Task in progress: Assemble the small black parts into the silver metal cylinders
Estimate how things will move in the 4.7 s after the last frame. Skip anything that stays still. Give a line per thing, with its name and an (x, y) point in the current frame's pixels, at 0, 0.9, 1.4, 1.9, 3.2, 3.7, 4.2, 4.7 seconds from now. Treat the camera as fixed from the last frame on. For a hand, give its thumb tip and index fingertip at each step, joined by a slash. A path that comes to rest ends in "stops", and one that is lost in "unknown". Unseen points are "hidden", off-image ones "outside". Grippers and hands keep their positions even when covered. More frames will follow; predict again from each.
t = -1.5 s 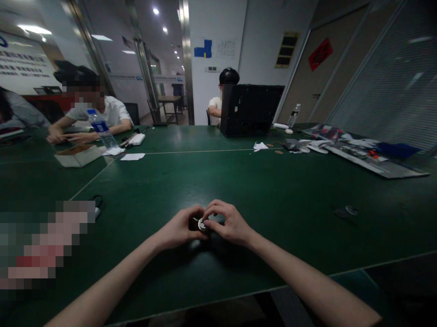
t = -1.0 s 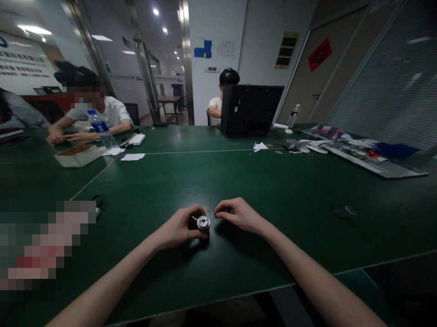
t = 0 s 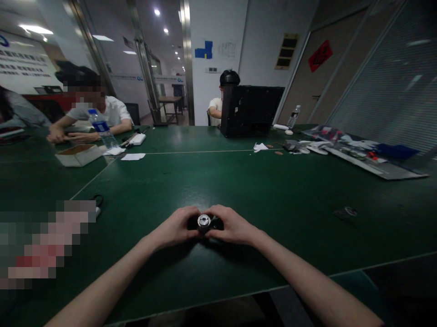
large silver metal cylinder: (204, 224) (215, 214) (385, 241) (381, 232) stops
small black part: (215, 228) (215, 228) (215, 228) (215, 228) (205, 223) (206, 221) (207, 225) (286, 223)
left hand: (205, 235)/(204, 225) (204, 245)/(205, 220) (205, 249)/(207, 221) (204, 249)/(207, 221) (205, 243)/(205, 222) stops
right hand: (207, 237)/(201, 218) (214, 226)/(216, 211) (370, 236)/(383, 235) (358, 221)/(413, 213) (211, 222)/(205, 222) (211, 222)/(207, 223) (210, 231)/(206, 228) unknown

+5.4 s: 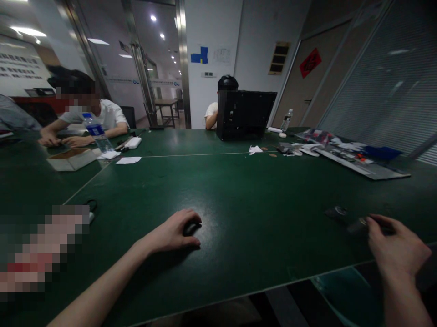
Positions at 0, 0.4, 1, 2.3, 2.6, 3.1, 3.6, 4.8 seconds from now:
small silver metal cylinder: (337, 213) (337, 213) (337, 213) (199, 237) (196, 232) (195, 230) stops
left hand: (201, 244)/(201, 225) (201, 244)/(202, 225) (200, 244)/(201, 226) (194, 239)/(198, 229) (194, 233)/(196, 229) (197, 222)/(197, 225) (196, 229)/(196, 227) (197, 235)/(198, 225)

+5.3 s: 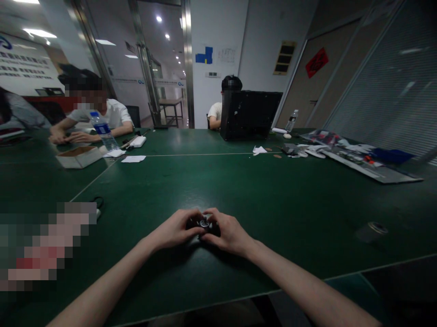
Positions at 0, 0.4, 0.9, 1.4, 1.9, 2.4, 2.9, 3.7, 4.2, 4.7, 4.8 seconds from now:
left hand: (204, 230)/(207, 223) (203, 226)/(207, 221) (204, 223)/(207, 222) (205, 221)/(208, 226) (204, 221)/(207, 225) (206, 228)/(205, 225) (205, 228)/(212, 222) (204, 229)/(210, 218) (205, 233)/(209, 215) (207, 229)/(209, 218) (207, 228)/(208, 219)

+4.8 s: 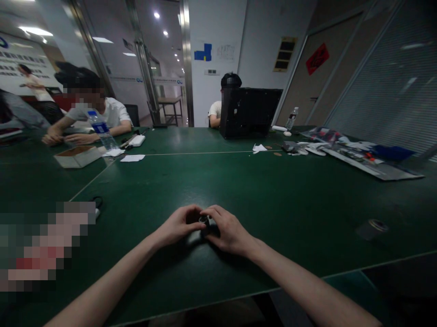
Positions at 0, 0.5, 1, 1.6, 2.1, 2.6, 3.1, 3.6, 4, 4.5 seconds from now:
small silver metal cylinder: (204, 225) (204, 228) (205, 228) (205, 230) (212, 223) (340, 206) (344, 209) (346, 212) stops
small black part: hidden (204, 223) hidden hidden hidden (218, 226) (218, 226) (217, 224) (209, 227) (208, 225)
left hand: (206, 227)/(207, 218) (207, 233)/(208, 221) (206, 234)/(207, 222) (202, 240)/(205, 221) stops
right hand: (208, 235)/(201, 216) (208, 226)/(205, 223) (221, 217)/(218, 216) (213, 229)/(209, 218) (212, 231)/(207, 219) (336, 200)/(340, 200) (337, 206)/(342, 201) (218, 227)/(215, 226) (212, 228)/(210, 227) (213, 228)/(210, 224)

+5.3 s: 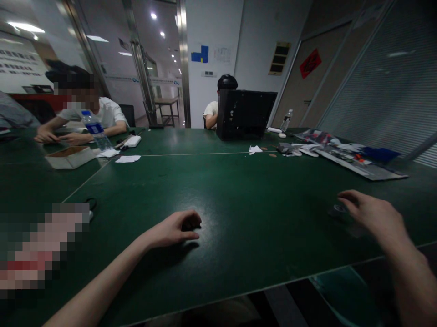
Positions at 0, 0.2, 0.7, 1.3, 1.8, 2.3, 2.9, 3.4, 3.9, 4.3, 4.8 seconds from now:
large silver metal cylinder: (358, 231) (358, 231) (358, 231) (358, 231) (358, 231) (357, 225) (221, 241) (208, 240) (203, 239) (202, 237) (202, 229)
left hand: (200, 237)/(201, 225) (200, 237)/(201, 225) (200, 238)/(201, 226) (200, 236)/(202, 226) (200, 236)/(201, 225) (201, 236)/(201, 225) (201, 236)/(201, 227) (200, 236)/(201, 227) (199, 248)/(200, 231) (202, 248)/(199, 233) (201, 236)/(200, 230)
right hand: (341, 200)/(341, 198) (348, 205)/(346, 204) (347, 208)/(344, 206) (343, 202)/(341, 201) (343, 203)/(343, 202) (351, 215)/(361, 217) (226, 255)/(209, 232) (213, 256)/(201, 237) (201, 259)/(201, 237) (201, 258)/(203, 234) (204, 245)/(205, 228)

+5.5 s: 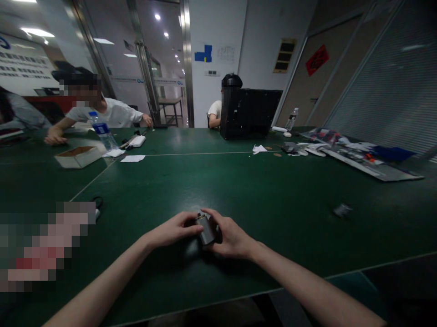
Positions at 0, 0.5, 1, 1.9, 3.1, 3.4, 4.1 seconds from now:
left hand: (205, 229)/(208, 227) (208, 230)/(210, 227) (209, 228)/(214, 222) (207, 225)/(213, 213) (209, 231)/(212, 222) (207, 224)/(210, 225) (207, 231)/(209, 218)
right hand: (206, 251)/(202, 210) (208, 246)/(203, 215) (206, 244)/(205, 213) (209, 244)/(206, 213) (208, 242)/(206, 214) (206, 242)/(204, 213) (209, 238)/(203, 213)

